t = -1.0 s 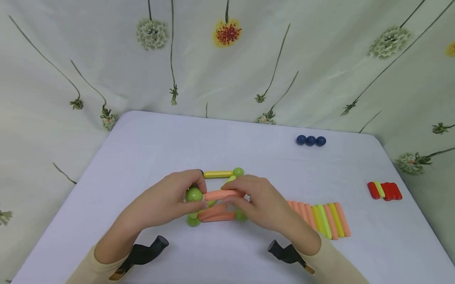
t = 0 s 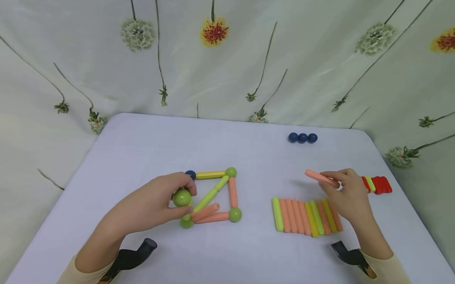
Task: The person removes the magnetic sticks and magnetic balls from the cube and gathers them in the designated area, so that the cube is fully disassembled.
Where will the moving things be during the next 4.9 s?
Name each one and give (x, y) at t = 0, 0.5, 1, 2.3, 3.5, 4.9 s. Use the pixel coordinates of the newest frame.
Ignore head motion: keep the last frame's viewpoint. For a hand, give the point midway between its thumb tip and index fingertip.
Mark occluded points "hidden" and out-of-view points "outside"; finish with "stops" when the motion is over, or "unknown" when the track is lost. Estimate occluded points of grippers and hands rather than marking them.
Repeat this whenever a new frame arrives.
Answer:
pink magnetic stick: (322, 178) (346, 211) (340, 214) (336, 214) stops
pink magnetic stick: (205, 212) (205, 212) (205, 212) (201, 214) (204, 215) (328, 196)
right hand: (310, 178) (335, 209) (333, 211) (193, 214) (194, 219) (317, 193)

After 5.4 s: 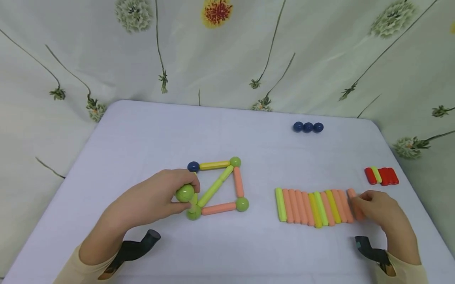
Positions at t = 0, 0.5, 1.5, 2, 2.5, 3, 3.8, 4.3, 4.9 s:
pink magnetic stick: (344, 198) (352, 208) stops
green magnetic ball: (185, 192) (185, 192) (185, 193) (186, 192) (192, 194) (193, 192) (269, 157) (294, 157) (321, 144)
left hand: (185, 201) (184, 202) (183, 203) (183, 205) (188, 208) stops

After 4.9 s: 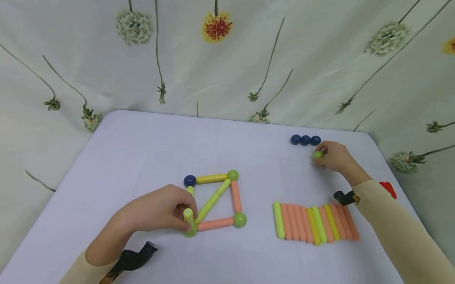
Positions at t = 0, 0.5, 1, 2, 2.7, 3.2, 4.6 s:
right hand: (305, 157) (309, 150) (309, 148) (309, 150) (309, 151) (308, 150) (306, 149)

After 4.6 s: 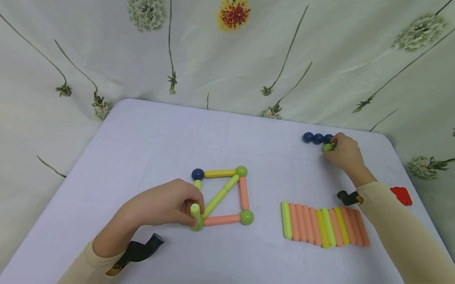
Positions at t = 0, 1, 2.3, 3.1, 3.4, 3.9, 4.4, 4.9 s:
lime green magnetic stick: (196, 213) (195, 214) (196, 227) (267, 202) (353, 200) (379, 230) (378, 235) (381, 240)
right hand: (319, 148) (322, 148) (183, 219) (248, 186) (330, 182) (361, 216) (356, 214) (253, 218)

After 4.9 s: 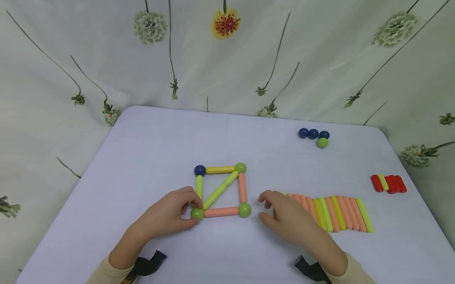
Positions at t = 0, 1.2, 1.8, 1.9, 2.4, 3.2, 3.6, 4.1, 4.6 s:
green magnetic ball: (245, 210) (244, 212) (254, 213) (254, 214) (298, 182) (306, 142) stops
right hand: (251, 207) (230, 211) (239, 214) (241, 214) (286, 183) (299, 145) (298, 143) (299, 143) (295, 147)

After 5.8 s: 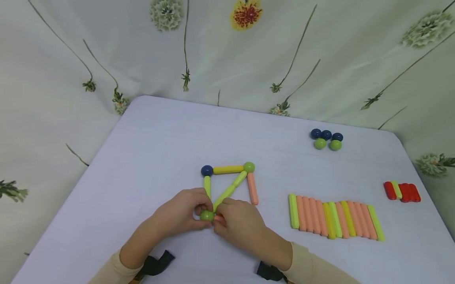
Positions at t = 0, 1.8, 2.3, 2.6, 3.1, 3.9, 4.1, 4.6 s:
pink magnetic stick: (223, 220) (379, 220) (376, 221) stops
pink magnetic stick: (253, 189) hidden hidden hidden (248, 190) (262, 193) (298, 189) (387, 217)
right hand: (210, 220) (366, 211) (348, 205) (281, 198) (239, 188) (252, 188) (284, 181) (373, 207)

